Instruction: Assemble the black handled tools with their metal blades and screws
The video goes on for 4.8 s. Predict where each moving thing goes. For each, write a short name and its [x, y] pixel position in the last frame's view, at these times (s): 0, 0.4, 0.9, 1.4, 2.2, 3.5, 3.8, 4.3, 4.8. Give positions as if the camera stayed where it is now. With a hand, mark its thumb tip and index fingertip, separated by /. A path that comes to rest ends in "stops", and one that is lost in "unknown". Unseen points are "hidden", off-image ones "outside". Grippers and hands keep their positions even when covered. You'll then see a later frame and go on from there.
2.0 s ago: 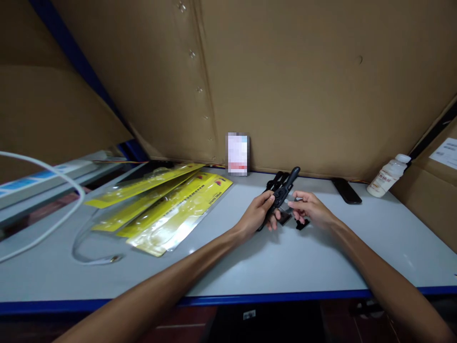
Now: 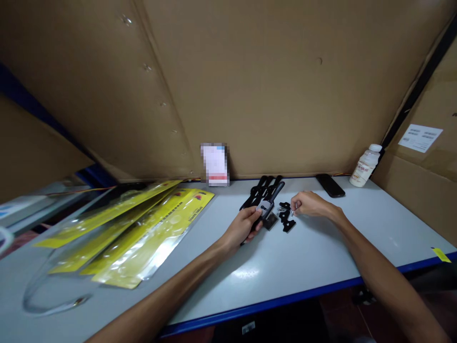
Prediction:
black two-handled tool body: [266, 209] [265, 209] [266, 208] [267, 210] [267, 225] [265, 209] [267, 210] [269, 209] [268, 204]
black cap plate: hidden hidden [287, 204] [290, 187] [273, 219] [267, 210] [267, 211] [270, 210] [268, 205]
left hand: [266, 209]/[259, 220] [266, 209]/[258, 219] [266, 209]/[260, 219] [265, 209]/[260, 218] [272, 222]/[265, 230] [266, 206]/[263, 219] [266, 207]/[264, 219] [269, 206]/[269, 219] [267, 203]/[264, 216]
right hand: [296, 213]/[294, 214] [298, 210]/[298, 212] [285, 207]/[287, 204] [293, 185]/[291, 190] [273, 218]/[273, 216] [270, 204]/[275, 209] [270, 206]/[278, 207] [271, 206]/[276, 214] [270, 207]/[272, 209]

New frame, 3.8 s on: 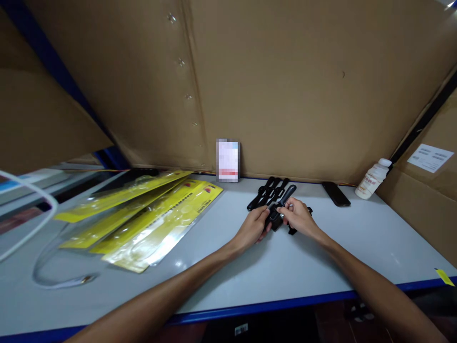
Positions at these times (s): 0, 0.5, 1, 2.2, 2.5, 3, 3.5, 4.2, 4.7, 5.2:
right hand: [278, 209]/[284, 210] [279, 208]/[284, 217] [279, 209]/[281, 212] [278, 207]/[278, 208] [275, 206]/[278, 212] [275, 207]/[278, 212] [275, 204]/[279, 211] [310, 202]/[310, 203] unknown

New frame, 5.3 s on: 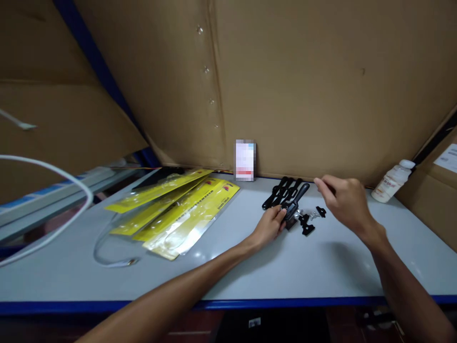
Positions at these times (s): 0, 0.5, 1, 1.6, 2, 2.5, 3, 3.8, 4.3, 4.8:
right hand: [317, 184]/[324, 200] [323, 205]/[326, 209] [319, 215]/[315, 214] [324, 213]/[319, 213] [325, 210]/[322, 210] [317, 221]/[309, 216] [315, 222]/[312, 219] [318, 219]/[318, 216] stops

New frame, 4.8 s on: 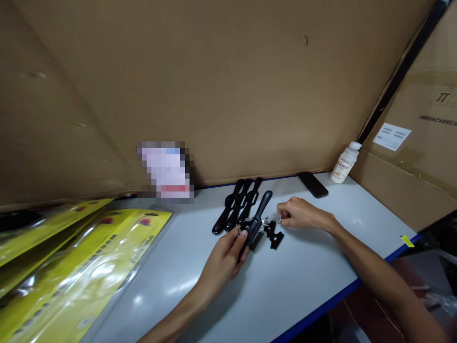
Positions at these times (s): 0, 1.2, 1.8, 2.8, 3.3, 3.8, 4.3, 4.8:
black two-handled tool body: [253, 230] [255, 233] [255, 237] [256, 236] [256, 238] [255, 240] stops
black cap plate: [253, 230] [256, 233] [255, 239] stops
small silver screw: [277, 218] [262, 220] [251, 229] [251, 228] [253, 228] [252, 230] [249, 231] [251, 234]
left hand: [256, 228]/[245, 244] [257, 230]/[247, 244] [259, 231]/[251, 246] [258, 231]/[257, 243] [255, 232]/[254, 243] [260, 231]/[254, 245] [254, 237]/[252, 243] [254, 239]/[256, 242]
right hand: [285, 222]/[285, 221] [263, 221]/[266, 221] [256, 230]/[258, 234] [255, 225]/[259, 231] [258, 222]/[264, 230] [258, 224]/[262, 233] [252, 225]/[259, 232] [259, 226]/[250, 233]

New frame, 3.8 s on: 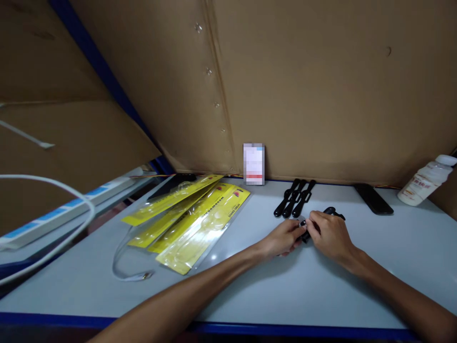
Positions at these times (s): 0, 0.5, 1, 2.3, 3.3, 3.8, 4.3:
left hand: [311, 225]/[305, 236] [305, 229]/[302, 234] [305, 231]/[306, 235] [306, 232]/[304, 237] [305, 230]/[310, 234] [308, 233]/[313, 235] [307, 235]/[311, 242]
right hand: [309, 219]/[312, 228] [304, 218]/[310, 226] [311, 221]/[302, 224] [308, 229]/[303, 233] [307, 225]/[308, 230] [310, 225]/[315, 233] [309, 230]/[312, 235]

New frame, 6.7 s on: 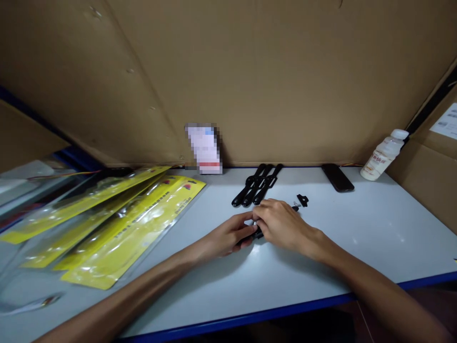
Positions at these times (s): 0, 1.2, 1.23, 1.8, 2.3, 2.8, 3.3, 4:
right hand: [264, 221]/[257, 226] [262, 219]/[259, 225] [262, 218]/[259, 224] [262, 222]/[272, 229] [273, 220]/[258, 229] [268, 220]/[258, 227] [263, 217]/[267, 227] [258, 220]/[269, 230]

